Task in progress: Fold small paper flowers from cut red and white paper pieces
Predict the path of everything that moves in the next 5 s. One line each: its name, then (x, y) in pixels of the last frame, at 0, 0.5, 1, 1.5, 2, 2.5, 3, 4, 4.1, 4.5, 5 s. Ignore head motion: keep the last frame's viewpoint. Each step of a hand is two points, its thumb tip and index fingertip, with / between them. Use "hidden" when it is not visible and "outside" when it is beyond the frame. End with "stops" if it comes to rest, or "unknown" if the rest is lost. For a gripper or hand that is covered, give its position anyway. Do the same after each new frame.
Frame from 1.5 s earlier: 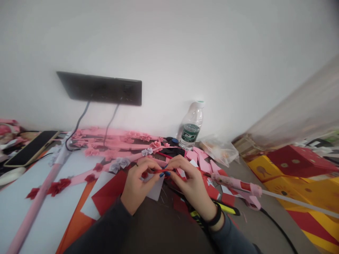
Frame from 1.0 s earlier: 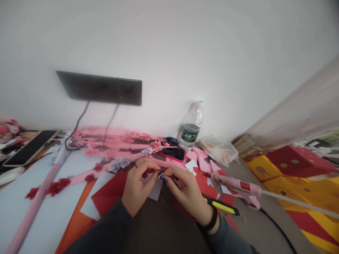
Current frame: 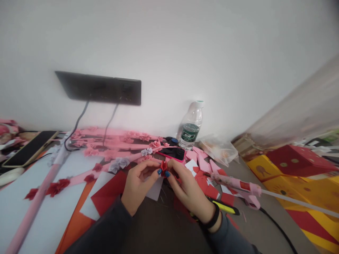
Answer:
left hand: (160, 171)/(160, 167) (154, 171)/(164, 166) (155, 172)/(162, 168) (158, 172)/(163, 169) (158, 171)/(157, 163) (159, 171)/(156, 159) (158, 169)/(158, 172) (161, 167)/(157, 167) (162, 168)/(159, 168) (162, 167)/(157, 163) (162, 169)/(158, 164)
right hand: (168, 173)/(165, 176) (168, 171)/(164, 173) (169, 171)/(167, 173) (168, 169)/(166, 171) (167, 170)/(165, 172) (166, 170)/(165, 168) (167, 167)/(166, 169) (163, 171)/(164, 167) (162, 171)/(163, 169) (166, 166)/(168, 168) (166, 171)/(164, 168)

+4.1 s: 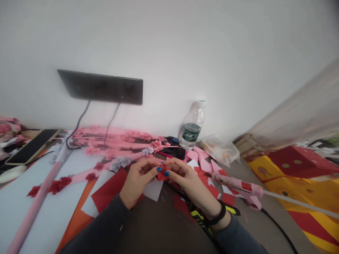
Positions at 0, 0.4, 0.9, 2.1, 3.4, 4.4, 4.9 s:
small red paper flower: (163, 171) (165, 167) (165, 170) (161, 165) (164, 167) (164, 173) (164, 173)
left hand: (163, 167)/(160, 168) (163, 166)/(158, 162) (163, 169)/(159, 163) (161, 164)/(160, 156) (161, 166)/(163, 157) (167, 169)/(167, 175) (166, 169)/(169, 172)
right hand: (164, 171)/(164, 168) (168, 165)/(169, 167) (167, 170)/(165, 167) (170, 167)/(170, 169) (170, 167)/(169, 171) (168, 170)/(167, 175) (169, 170)/(168, 173)

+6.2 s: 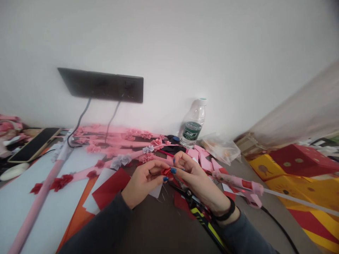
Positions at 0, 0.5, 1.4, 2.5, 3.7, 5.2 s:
left hand: (169, 177)/(169, 169) (167, 169)/(165, 163) (164, 171)/(165, 163) (168, 171)/(168, 164) (169, 178)/(170, 172) (172, 179)/(172, 170)
right hand: (171, 167)/(175, 165) (172, 162)/(172, 165) (169, 166)/(169, 169) (169, 165)/(171, 166) (170, 170)/(174, 168) (172, 169)/(175, 167)

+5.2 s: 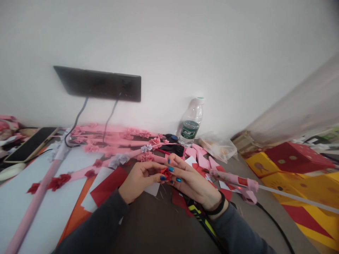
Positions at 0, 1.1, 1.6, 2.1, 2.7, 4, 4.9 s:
small red paper flower: (166, 174) (163, 167) (158, 163) (163, 165) (143, 169) hidden hidden
white paper square: (152, 188) (152, 188) (152, 188) (152, 188) (152, 188) (157, 162) (155, 167)
left hand: (169, 176)/(169, 168) (163, 164)/(165, 162) (159, 160)/(159, 156) (160, 166)/(161, 161) (137, 152)/(138, 141) (158, 161)/(160, 153) (156, 156)/(156, 157)
right hand: (169, 167)/(172, 165) (168, 164)/(168, 169) (173, 160)/(168, 160) (173, 161)/(169, 156) (168, 175)/(153, 173) (165, 171)/(159, 175) (163, 173)/(165, 177)

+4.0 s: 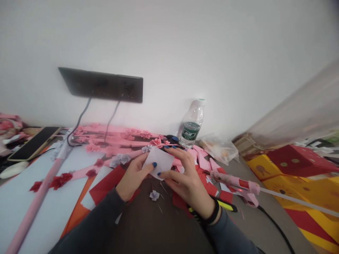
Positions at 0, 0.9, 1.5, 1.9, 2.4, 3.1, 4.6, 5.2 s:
white paper square: (158, 163) (156, 168) (158, 177) (159, 174) stops
left hand: (159, 161)/(161, 154) (157, 157)/(157, 158) (166, 171)/(170, 172) (162, 166)/(168, 169) (162, 167)/(168, 169) (161, 167)/(168, 169) (159, 169)/(165, 159) (167, 179)/(166, 174)
right hand: (166, 172)/(160, 176) (163, 174)/(166, 178) (162, 171)/(168, 177) (166, 167)/(169, 173) (166, 166)/(170, 173) (166, 167)/(169, 174) (165, 167)/(166, 170) (166, 167)/(168, 175)

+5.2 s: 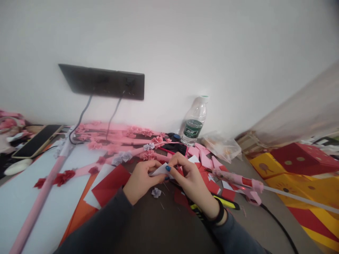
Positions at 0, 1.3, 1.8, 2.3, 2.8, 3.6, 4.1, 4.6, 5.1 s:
white paper square: (162, 171) (174, 162) (169, 165) (156, 154) (164, 172) (166, 179) (161, 160) (183, 149) (158, 169)
left hand: (168, 176)/(167, 172) (154, 153)/(154, 165) (162, 165)/(156, 177) (152, 155)/(150, 166) (165, 168)/(165, 179) (164, 175)/(159, 191) (155, 156)/(152, 163) (148, 151)/(144, 155) (174, 180)/(159, 192)
right hand: (167, 164)/(170, 172) (179, 154)/(178, 159) (164, 168)/(168, 173) (192, 148)/(196, 167) (175, 161)/(181, 178) (192, 154)/(188, 174) (171, 162)/(175, 179) (195, 158)/(195, 178) (192, 209)/(195, 187)

